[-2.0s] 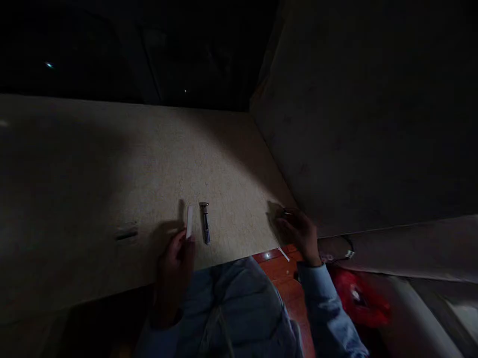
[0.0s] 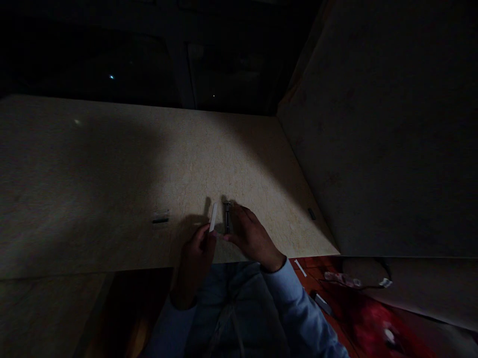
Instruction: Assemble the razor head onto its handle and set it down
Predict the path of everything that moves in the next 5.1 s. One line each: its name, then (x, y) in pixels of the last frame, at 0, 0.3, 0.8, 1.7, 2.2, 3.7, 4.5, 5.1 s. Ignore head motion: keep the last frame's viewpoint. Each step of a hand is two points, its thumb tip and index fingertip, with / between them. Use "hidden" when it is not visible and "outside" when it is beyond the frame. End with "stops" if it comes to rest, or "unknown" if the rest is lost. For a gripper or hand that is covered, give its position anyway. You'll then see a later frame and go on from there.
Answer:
white razor handle: (213, 219) (213, 218) (212, 219) (217, 225) (260, 238) (301, 220) (296, 231) (296, 231)
left hand: (214, 232)/(213, 226) (213, 233)/(213, 226) (213, 233)/(214, 226) (218, 238)/(215, 227) (254, 254)/(255, 237) (175, 238)/(178, 229) (160, 224)/(167, 223) (160, 223)/(167, 225)
right hand: (224, 237)/(230, 204) (224, 225)/(230, 213) (229, 225)/(230, 215) (237, 225)/(234, 216) (260, 245)/(254, 245) (292, 212)/(294, 212) (235, 256)/(233, 249) (220, 267)/(217, 260)

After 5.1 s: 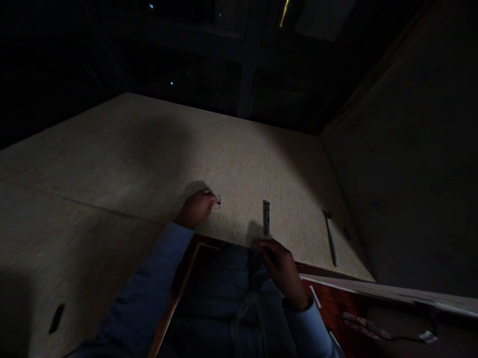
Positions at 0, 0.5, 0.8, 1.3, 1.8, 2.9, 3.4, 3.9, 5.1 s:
metal and black razor handle: (267, 218) (267, 218) (267, 213) (269, 215) hidden (272, 234) (272, 231) (276, 228) (272, 233)
razor cartridge with green strip: (217, 202) (218, 197) (238, 202) (249, 210) (254, 215) (262, 220) (258, 220) (259, 219) (263, 225)
left hand: (213, 202)/(216, 206) (213, 197)/(216, 200) (238, 200)/(235, 204) (249, 214)/(251, 207) (253, 217)/(253, 212) (259, 229)/(262, 211) (258, 224)/(260, 212) (261, 229)/(261, 211) (262, 237)/(265, 215)
right hand: (258, 249)/(255, 245) (258, 247)/(255, 243) (269, 221)/(274, 215) (269, 226)/(269, 225) unknown

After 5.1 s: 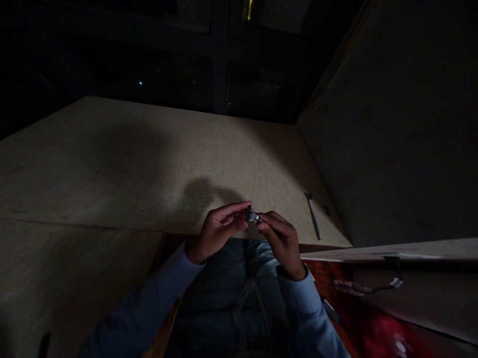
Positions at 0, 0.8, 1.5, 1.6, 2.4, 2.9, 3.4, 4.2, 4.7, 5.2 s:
razor cartridge with green strip: (249, 213) (248, 217) (251, 222) (251, 223) (250, 216) stops
left hand: (249, 224)/(250, 204) (251, 226)/(253, 210) (253, 232)/(257, 214) (253, 233)/(258, 215) (251, 226)/(253, 210) (251, 225)/(253, 210) (250, 224)/(253, 208) (248, 221)/(254, 206) (247, 221)/(252, 206) (245, 219)/(252, 207)
right hand: (259, 225)/(252, 218) (256, 228)/(248, 225) (256, 232)/(249, 233) (256, 233)/(249, 234) (258, 229)/(251, 225) stops

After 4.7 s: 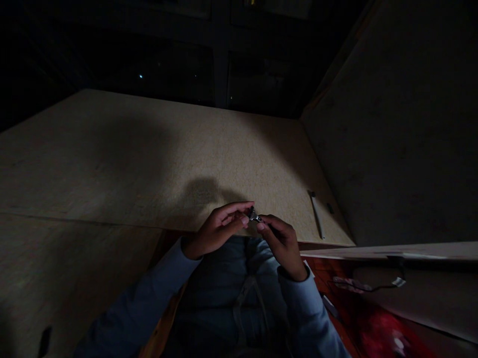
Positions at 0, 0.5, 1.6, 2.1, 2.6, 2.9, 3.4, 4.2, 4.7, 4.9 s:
left hand: (249, 220)/(254, 204) (246, 218)/(254, 205) (248, 216)/(250, 208) (246, 213)/(251, 211) (246, 216)/(247, 214) (247, 216)/(246, 214) (246, 216)/(245, 215) stops

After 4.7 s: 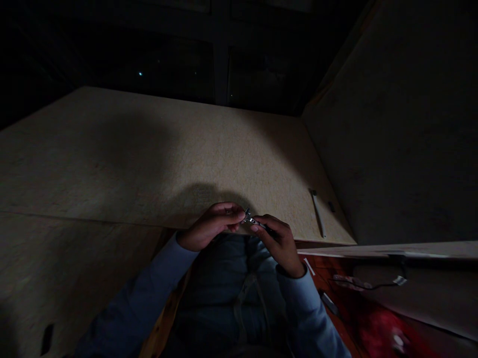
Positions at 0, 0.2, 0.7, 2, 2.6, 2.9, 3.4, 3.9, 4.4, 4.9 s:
metal and black razor handle: (259, 224) (259, 224) (258, 219) (254, 231) (245, 222) (240, 224) (249, 227) (251, 220) (307, 214) (327, 211)
razor cartridge with green strip: (247, 213) (247, 213) (248, 212) (250, 206) (242, 195) (248, 199) (248, 201) (249, 205) (310, 194) (322, 196)
left hand: (246, 216)/(244, 216) (247, 215)/(244, 217) (251, 226)/(254, 207) (253, 217)/(252, 215) (242, 204)/(243, 208) (245, 205)/(243, 209) (251, 211)/(245, 210) (256, 218)/(247, 215) (251, 217)/(246, 216) (247, 217)/(244, 216)
right hand: (253, 228)/(247, 222) (253, 228)/(248, 222) (257, 223)/(250, 222) (255, 216)/(247, 227) (282, 208)/(273, 212) (317, 211)/(315, 210) (253, 228)/(251, 220) (245, 231)/(245, 221) (305, 215)/(303, 211) (323, 211)/(320, 212)

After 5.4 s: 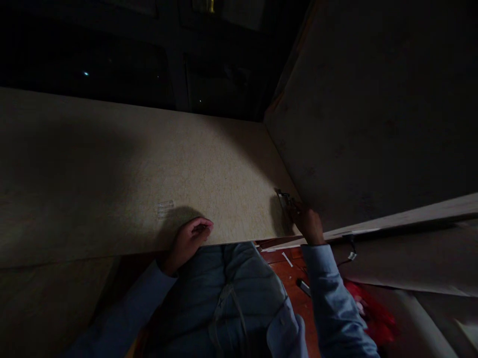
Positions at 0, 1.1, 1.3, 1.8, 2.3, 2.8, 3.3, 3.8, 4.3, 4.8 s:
clear plastic cartridge case: (165, 210) (196, 212) (202, 212) (213, 215) (262, 201) (300, 209) hidden hidden hidden hidden
left hand: (214, 228)/(213, 227) (184, 217)/(184, 196) (200, 223)/(201, 202) (202, 227)/(211, 208) (205, 226)/(206, 209) (201, 223)/(204, 215) stops
right hand: (289, 208)/(290, 206) (224, 224)/(222, 216) (206, 222)/(211, 208) (203, 222)/(210, 210) (256, 205)/(263, 198) (300, 208)/(301, 209) (303, 219)/(300, 220) unknown

